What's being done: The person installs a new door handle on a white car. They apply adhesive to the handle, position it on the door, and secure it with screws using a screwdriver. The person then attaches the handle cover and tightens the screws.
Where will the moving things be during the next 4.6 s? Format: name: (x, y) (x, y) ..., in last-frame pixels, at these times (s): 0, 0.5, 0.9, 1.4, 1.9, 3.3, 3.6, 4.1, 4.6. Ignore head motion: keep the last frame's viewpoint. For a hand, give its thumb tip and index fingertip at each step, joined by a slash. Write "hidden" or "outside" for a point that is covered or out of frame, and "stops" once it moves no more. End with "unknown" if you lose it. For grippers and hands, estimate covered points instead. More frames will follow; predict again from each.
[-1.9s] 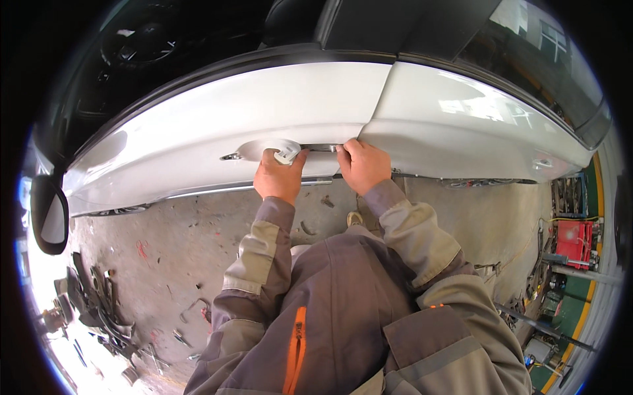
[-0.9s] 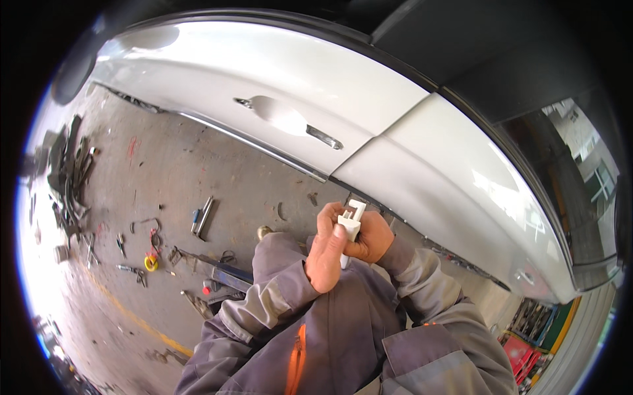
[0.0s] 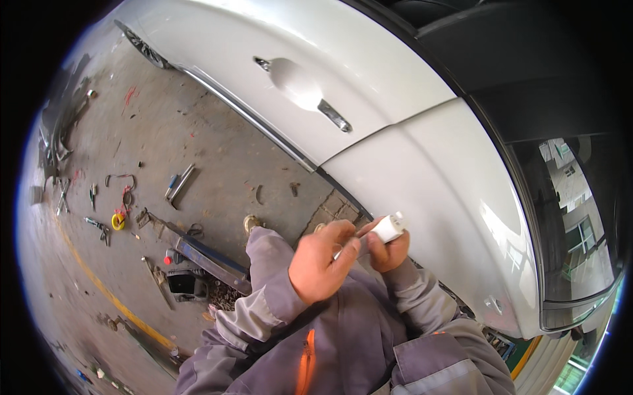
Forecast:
white door handle: (381, 233) (395, 273) (385, 278) (382, 281) (387, 279) (346, 256) (345, 253) (305, 249) (303, 244)
white car front door: (292, 54) (289, 57) (282, 54) (285, 50) (288, 54) (320, 42) stops
black rubber handle gasket: (334, 116) (334, 116) (334, 116) (334, 116) (334, 116) (334, 116) (334, 116) (343, 119) (350, 113)
left hand: (352, 242)/(350, 227) (341, 139)/(336, 134) (327, 135)/(324, 131) (327, 134)/(325, 130) (329, 134)/(329, 129) (309, 166)/(313, 159) (290, 131)/(294, 125) (326, 107)/(337, 111) (331, 99)/(338, 107)
right hand: (369, 234)/(365, 232) (394, 272)/(395, 263) (390, 270)/(391, 265) (386, 272)/(389, 263) (388, 273)/(392, 262) (364, 250)/(362, 248) (365, 245)/(359, 249) (305, 239)/(309, 247) (289, 231)/(292, 233)

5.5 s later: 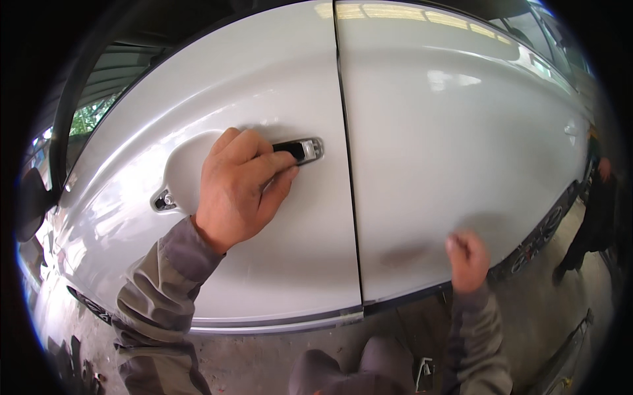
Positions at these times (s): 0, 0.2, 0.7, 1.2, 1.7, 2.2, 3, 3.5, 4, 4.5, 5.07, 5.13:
left hand: (284, 173)/(287, 164) (288, 170)/(289, 160) (291, 170)/(292, 161) (290, 172)/(290, 164) (285, 155)/(287, 143) (281, 148)/(278, 139) (292, 158)/(291, 144) (289, 170)/(290, 159) (284, 165)/(285, 156) (291, 168)/(289, 160) (289, 213)/(287, 172) (292, 217)/(290, 170)
right hand: (451, 247)/(451, 247) (349, 146)/(357, 144) (330, 148)/(343, 147) (329, 147)/(344, 146) (327, 148)/(341, 145) (326, 150)/(340, 144) (328, 149)/(337, 146) (328, 143)/(339, 140) (347, 172)/(344, 154) (335, 190)/(315, 165) (344, 190)/(315, 164) (345, 191)/(314, 165)

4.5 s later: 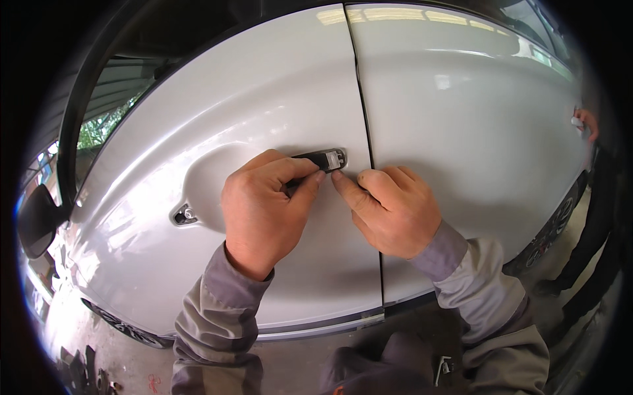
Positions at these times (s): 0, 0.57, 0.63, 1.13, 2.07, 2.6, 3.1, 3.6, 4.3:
metal lock cylinder with rod: hidden hidden hidden hidden hidden (458, 367) (458, 367) (461, 358) (475, 298)
left hand: (314, 178)/(311, 169) (313, 222)/(311, 182) (316, 226)/(313, 180) (325, 223)/(325, 172) (306, 178)/(308, 167) unknown
right hand: (357, 197)/(337, 174) (366, 196)/(337, 173) (366, 197)/(336, 174) (368, 174)/(363, 158) (341, 155)/(356, 147) (520, 330)/(521, 329) (461, 374)/(461, 374) (442, 381)/(447, 381) (441, 263)/(457, 249)

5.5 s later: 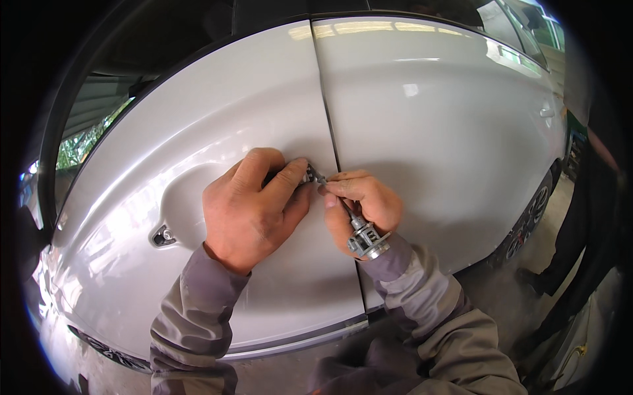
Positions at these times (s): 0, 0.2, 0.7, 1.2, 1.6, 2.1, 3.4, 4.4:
metal lock cylinder with rod: (357, 229) (355, 229) (352, 233) (341, 233) (352, 229) (358, 225) (369, 213) (376, 211)
black rubber handle gasket: (302, 172) (301, 172) (300, 171) (297, 172) (292, 176) (295, 175) (281, 174) (285, 175)
left hand: (297, 189)/(302, 164) (296, 189)/(299, 166) (296, 189)/(300, 168) (289, 186)/(289, 173) (281, 173)/(279, 166) (280, 168)/(275, 165) (305, 229)/(302, 184) (275, 215)/(267, 184)
right hand: (328, 192)/(333, 187) (325, 194)/(330, 189) (326, 199)/(329, 192) (320, 199)/(325, 195) (326, 199)/(329, 193) (329, 187)/(331, 183) (331, 185)/(334, 178) (343, 184)/(345, 177)

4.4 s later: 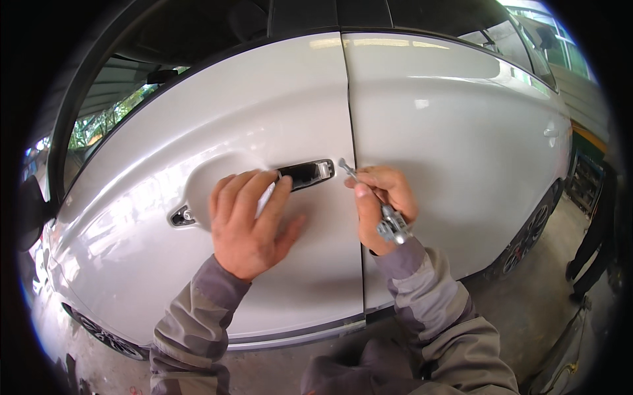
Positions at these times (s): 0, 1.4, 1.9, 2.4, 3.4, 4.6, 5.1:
white door handle: hidden (420, 385) (420, 385) (436, 359) (363, 364) (258, 311) (214, 330)
metal lock cylinder with rod: (387, 215) (451, 388) (447, 394) hidden hidden hidden hidden
black rubber handle gasket: (305, 175) hidden hidden hidden (310, 191) stops
right hand: (358, 188)/(361, 182) (447, 394)/outside (425, 389)/(429, 389) (427, 372)/(431, 368) (452, 347)/(399, 338) (293, 314)/(287, 327) (215, 386)/(230, 366)

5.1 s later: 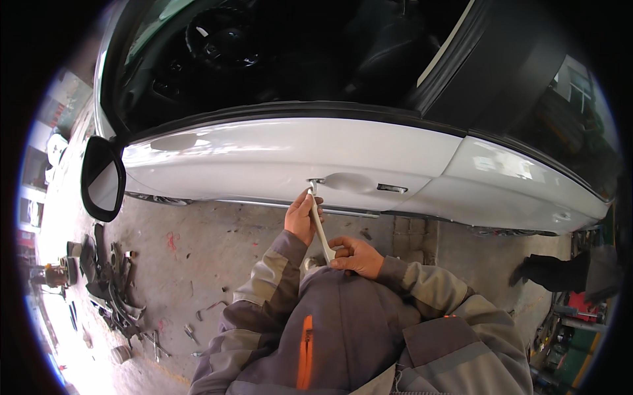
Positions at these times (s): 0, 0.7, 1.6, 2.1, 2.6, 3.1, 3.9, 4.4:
white door handle: (319, 227) (326, 225) (323, 222) (329, 219) (320, 217) (337, 210) (324, 216) (321, 218)
left hand: (307, 195)/(313, 188) (314, 193)/(319, 187) (312, 193)/(314, 185) (308, 185)/(317, 185) (311, 178)/(319, 181) (317, 183)/(328, 188) (311, 185)/(324, 192) (307, 187)/(320, 192)
right hand: (332, 262)/(327, 247) (334, 258)/(327, 252) (327, 254)/(328, 252) (337, 252)/(340, 246) (318, 247)/(327, 245) (346, 233)/(355, 225) (327, 243)/(336, 235) (325, 245)/(334, 239)

